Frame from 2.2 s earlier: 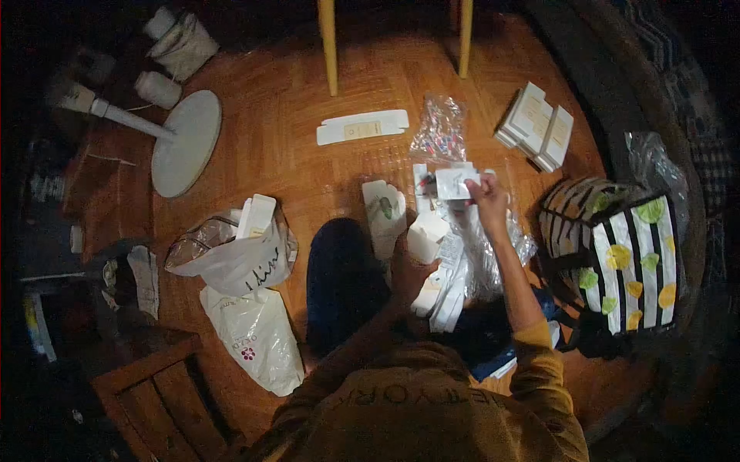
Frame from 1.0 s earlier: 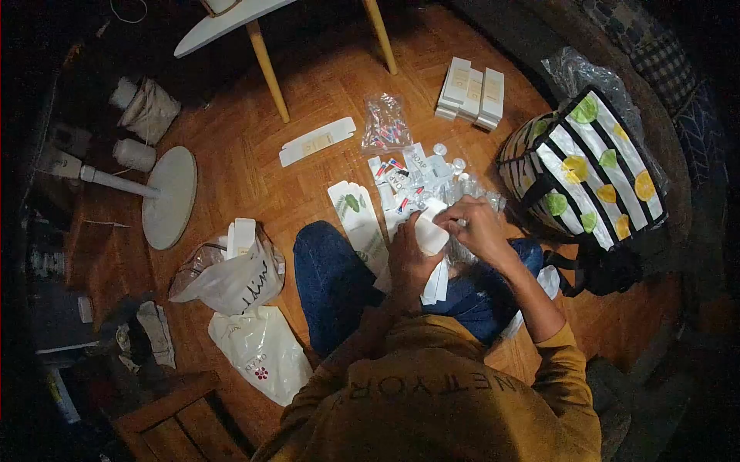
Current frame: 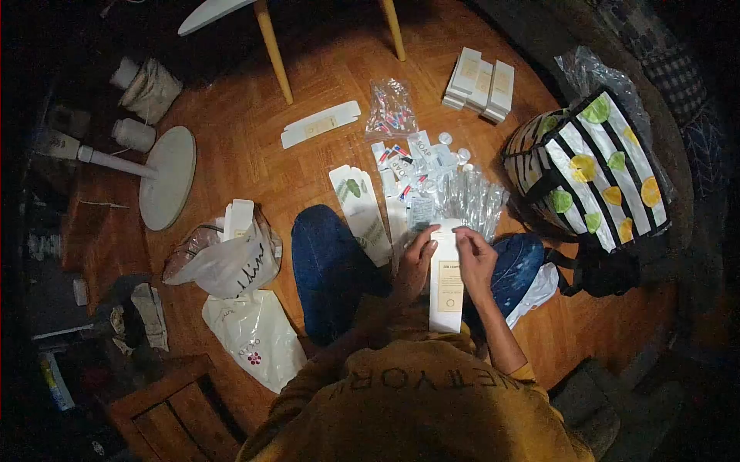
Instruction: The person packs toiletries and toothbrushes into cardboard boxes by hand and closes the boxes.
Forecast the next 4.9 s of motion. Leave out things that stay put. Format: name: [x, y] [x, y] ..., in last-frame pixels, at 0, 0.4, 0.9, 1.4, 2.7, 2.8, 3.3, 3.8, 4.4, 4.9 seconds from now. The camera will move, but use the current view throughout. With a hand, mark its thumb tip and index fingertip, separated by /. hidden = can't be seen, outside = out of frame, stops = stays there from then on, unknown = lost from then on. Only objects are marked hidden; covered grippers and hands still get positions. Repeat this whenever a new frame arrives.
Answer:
white cardboard box with tan label: [447, 280] [462, 287] [468, 293] [470, 291] [466, 288] [467, 286] [426, 195] [482, 76] stops
left hand: [436, 243]/[431, 224] [464, 245]/[464, 244] [468, 240]/[475, 235] [463, 246]/[498, 279] [462, 246]/[495, 270] [471, 246]/[493, 260] [398, 170]/[393, 163] [389, 220]/[389, 217] [375, 203]/[339, 186] [376, 209]/[338, 191]
right hand: [458, 237]/[458, 232] [486, 248]/[484, 249] [503, 252]/[499, 250] [499, 253]/[490, 245] [493, 261]/[491, 250] [492, 261]/[489, 248] [447, 246]/[455, 227] [483, 99]/[478, 99] [407, 235]/[416, 223] [404, 263]/[426, 237]

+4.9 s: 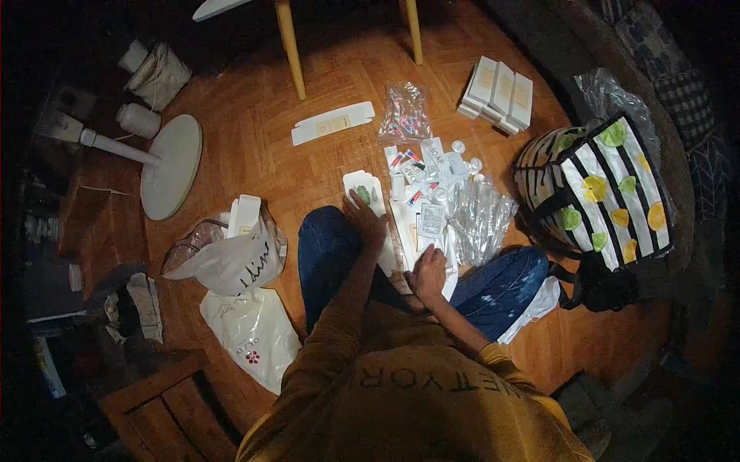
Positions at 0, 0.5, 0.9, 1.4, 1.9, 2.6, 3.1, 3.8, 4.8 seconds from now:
white cardboard box with tan label: [407, 237] [407, 237] [413, 255] [414, 256] [422, 259] [434, 241] [450, 263] [445, 223] [456, 292]
white sachet with printed text: [431, 219] [431, 219] [431, 219] [410, 218] [422, 202] stops
left hand: [386, 214]/[349, 193] [414, 230]/[401, 217] [409, 226]/[403, 221] [409, 234]/[401, 223] [409, 248]/[396, 232] [438, 228]/[454, 225] [462, 241]/[472, 239] [440, 189]/[439, 186] [453, 230]/[477, 236]
right hand: [411, 270]/[435, 245] [419, 263]/[439, 251] [414, 256]/[432, 251] [421, 250]/[423, 252] [438, 264]/[437, 264] [451, 256]/[453, 250] [484, 232]/[482, 209] [450, 257]/[443, 260] [478, 251]/[476, 242]

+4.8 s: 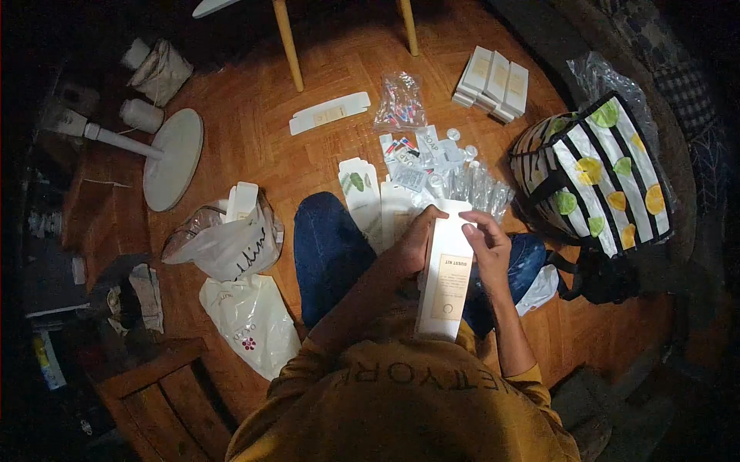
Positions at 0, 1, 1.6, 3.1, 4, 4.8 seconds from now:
white cardboard box with tan label: [446, 273] [455, 276] [439, 267] [418, 184] [423, 196] [384, 195]
small white sachet: [419, 207] [419, 207] [419, 207] hidden [428, 158] [416, 162]
left hand: [441, 209]/[467, 217] [484, 284]/[496, 253] [475, 266]/[481, 242] [430, 197]/[403, 165] [429, 215]/[408, 175] [408, 201]/[388, 154]
right hand: [466, 228]/[465, 220] [492, 227]/[482, 213] [490, 239]/[479, 215] [426, 174]/[428, 171] [460, 169]/[450, 159] [415, 173]/[405, 171]

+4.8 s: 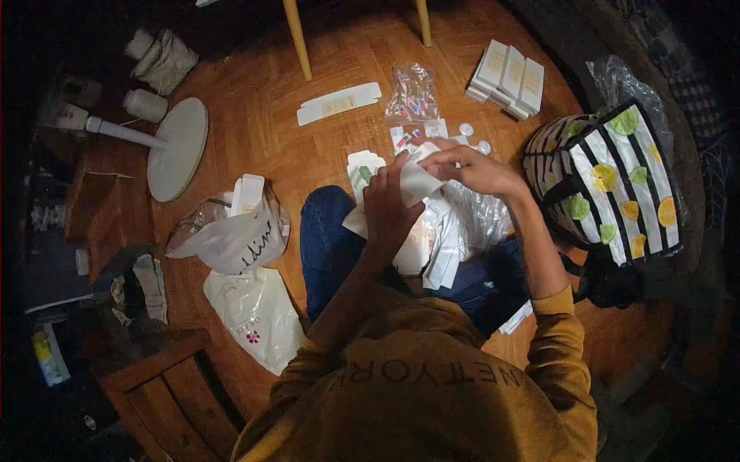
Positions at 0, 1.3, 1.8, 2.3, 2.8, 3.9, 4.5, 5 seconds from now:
white cardboard box with tan label: [395, 194] [445, 224] [434, 215] [410, 200] [433, 196] [374, 274] [338, 242] [380, 197]
toothbrush in clear wrapper: hidden [483, 209] [450, 214] hidden hidden hidden hidden hidden
mini toothpaste tube: hidden [423, 172] [423, 172] [426, 172] [470, 161] [226, 143] [404, 138] [434, 139]
left hand: [420, 201]/[401, 153] [460, 244]/[460, 204] [443, 247]/[437, 221] [423, 227]/[404, 185] [441, 220]/[421, 174] [394, 278]/[364, 261] [368, 249]/[323, 231] [403, 221]/[360, 180]
right hand: [430, 174]/[419, 171] [481, 224]/[489, 201] [462, 239]/[461, 231] [440, 172]/[434, 164] [479, 157]/[481, 143] [231, 153]/[223, 145] [404, 127]/[407, 125] [444, 140]/[433, 132]

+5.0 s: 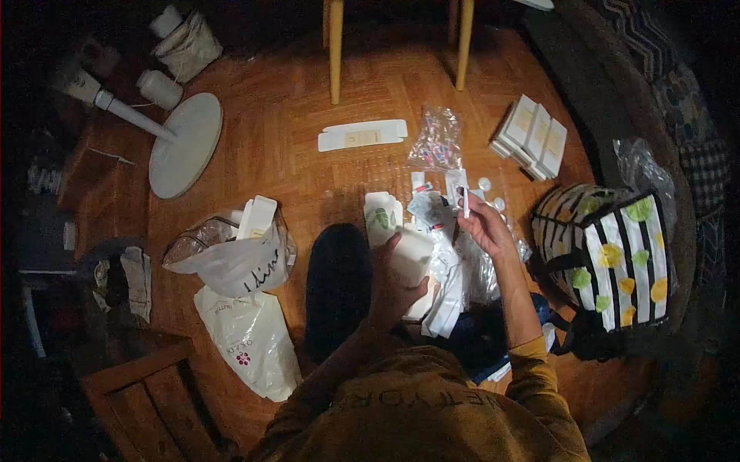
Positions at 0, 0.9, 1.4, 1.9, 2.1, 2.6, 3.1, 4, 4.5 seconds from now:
white cardboard box with tan label: [409, 258] [463, 323] [468, 342] [478, 349] [477, 348] [476, 347] [474, 343] [530, 164] [539, 133]
left hand: [426, 283]/[393, 239] [470, 306]/[450, 266] [483, 298]/[485, 290] [487, 304]/[511, 335] [484, 307]/[507, 335] [486, 306]/[506, 333] [487, 302]/[504, 324] [424, 238]/[417, 222] [404, 261]/[405, 255]
right hand: [474, 204]/[463, 193] [480, 292]/[483, 278] [510, 307]/[509, 300] [517, 320]/[511, 312] [515, 317]/[509, 311] [513, 318]/[513, 311] [509, 322]/[508, 311] [536, 192]/[540, 184] [536, 170]/[548, 167]

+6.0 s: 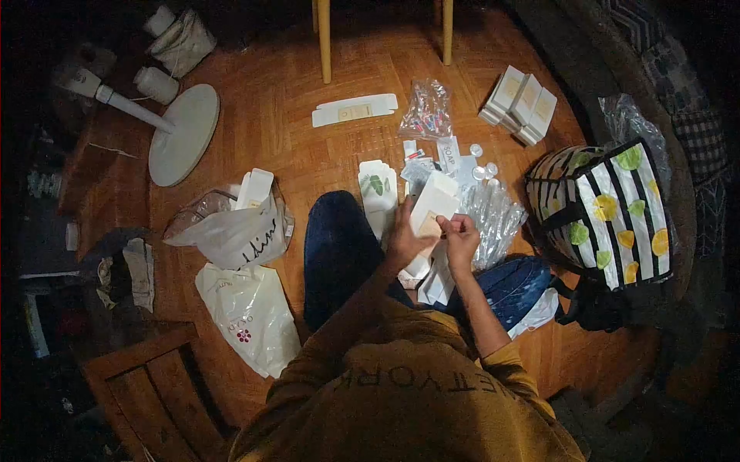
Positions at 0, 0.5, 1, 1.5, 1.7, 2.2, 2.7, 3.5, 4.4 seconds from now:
white cardboard box with tan label: [428, 226] [438, 261] [458, 282] [450, 233] [449, 235] [464, 259] [443, 287] [455, 296] [457, 211]
left hand: [426, 230]/[409, 202] [445, 286]/[454, 243] [450, 310]/[466, 278] [464, 224]/[453, 212] [450, 212]/[444, 206] [462, 242]/[455, 210] [450, 235]/[450, 228] [467, 274]/[478, 267] [468, 216]/[455, 186]
right hand: [438, 219]/[447, 216] [489, 257]/[494, 231] [490, 283]/[491, 272] [449, 266]/[448, 260] [457, 255]/[457, 249] [483, 238]/[490, 218] [477, 243]/[473, 235] [492, 261]/[485, 251] [457, 228]/[441, 232]

